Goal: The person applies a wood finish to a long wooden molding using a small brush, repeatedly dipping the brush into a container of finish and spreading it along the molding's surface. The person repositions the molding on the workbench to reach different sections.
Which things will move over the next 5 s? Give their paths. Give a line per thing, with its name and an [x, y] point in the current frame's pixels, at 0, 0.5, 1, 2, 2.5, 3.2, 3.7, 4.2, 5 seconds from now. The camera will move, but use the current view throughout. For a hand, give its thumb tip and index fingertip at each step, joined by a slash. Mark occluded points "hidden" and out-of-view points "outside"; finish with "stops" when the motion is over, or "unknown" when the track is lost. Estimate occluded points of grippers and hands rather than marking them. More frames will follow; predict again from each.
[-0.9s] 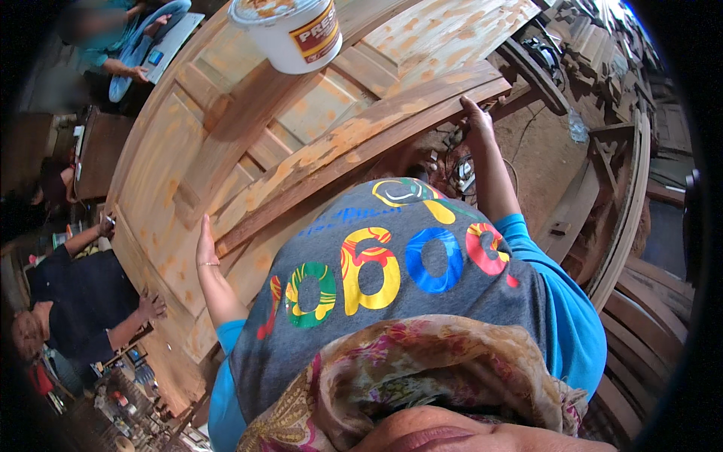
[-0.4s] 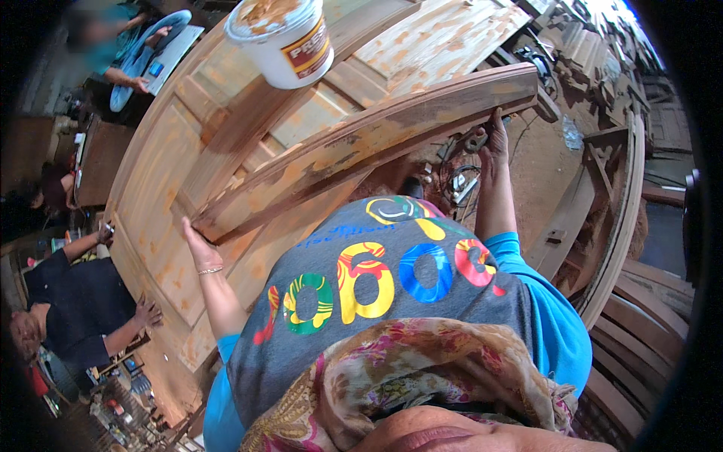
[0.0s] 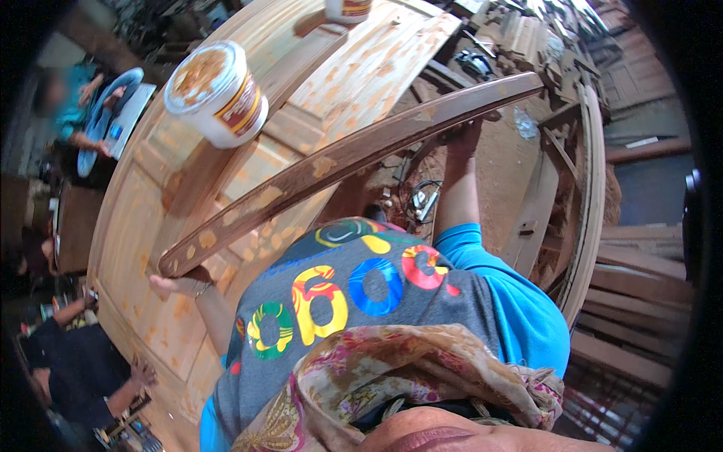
long wooden molding with orange filler patches: [345, 156] [503, 160] [607, 178] [587, 121] [581, 43] [496, 25] [474, 47] [456, 70] [456, 70]
small putty knife applicator: hidden hidden hidden hidden hidden hidden hidden [468, 86] [471, 140]
left hand: [152, 278]/[160, 249] [190, 191]/[223, 174] [326, 101]/[349, 104] [411, 105]/[390, 64] [398, 117]/[392, 72] [398, 120]/[392, 74] [402, 120]/[395, 74] [400, 118]/[396, 72] [352, 134]/[304, 87]
right hand: [483, 112]/[465, 101] [618, 159]/[608, 133] [684, 173]/[684, 174] [602, 141]/[604, 144] [590, 62]/[597, 68] [504, 17]/[513, 26] [476, 64]/[483, 56] [475, 96]/[470, 87] [463, 148]/[464, 146]

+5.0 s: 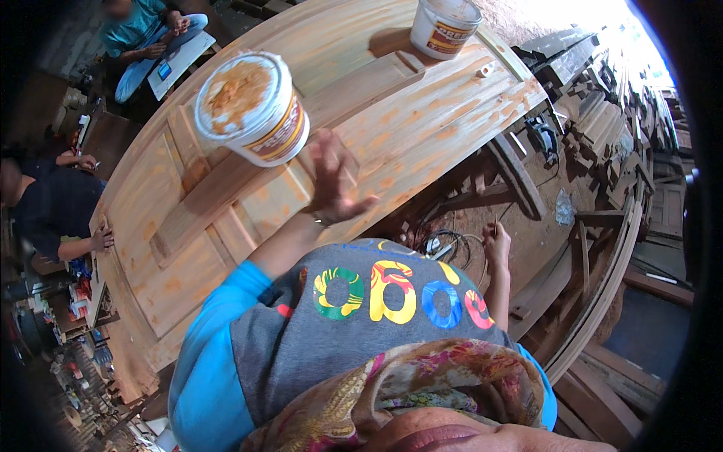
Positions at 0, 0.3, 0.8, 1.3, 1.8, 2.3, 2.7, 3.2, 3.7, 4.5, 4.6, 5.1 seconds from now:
long plain wooden molding: [246, 172] [246, 172] [246, 172] [246, 172] [246, 172] [299, 132] [286, 181] [376, 161] stops
white bucket with orange filler on its lid: [254, 110] [254, 110] [262, 107] [421, 78] [467, 102] stops
small putty knife applicator: [495, 225] [436, 202] [446, 242] [474, 215] [480, 226] [439, 240] [443, 250] [511, 107] [482, 84] [493, 99] [496, 95] [401, 166]
left hand: [379, 202]/[350, 147] [197, 135]/[196, 123] [229, 62]/[226, 74] outside [408, 29]/[382, 13] [293, 150]/[289, 102] [270, 213]/[265, 159] [321, 200]/[298, 134] [472, 111]/[430, 57] [459, 107]/[416, 47] [427, 81]/[387, 35] [265, 225]/[229, 197]
right hand: [485, 229]/[487, 227] [429, 213]/[433, 206] [437, 249]/[446, 250] [465, 223]/[473, 217] [472, 232]/[480, 229] [435, 252]/[441, 244] [435, 261]/[444, 256] [510, 130]/[511, 107] [491, 92]/[480, 86] [510, 89]/[505, 90] [511, 99]/[499, 94] [405, 176]/[400, 163]

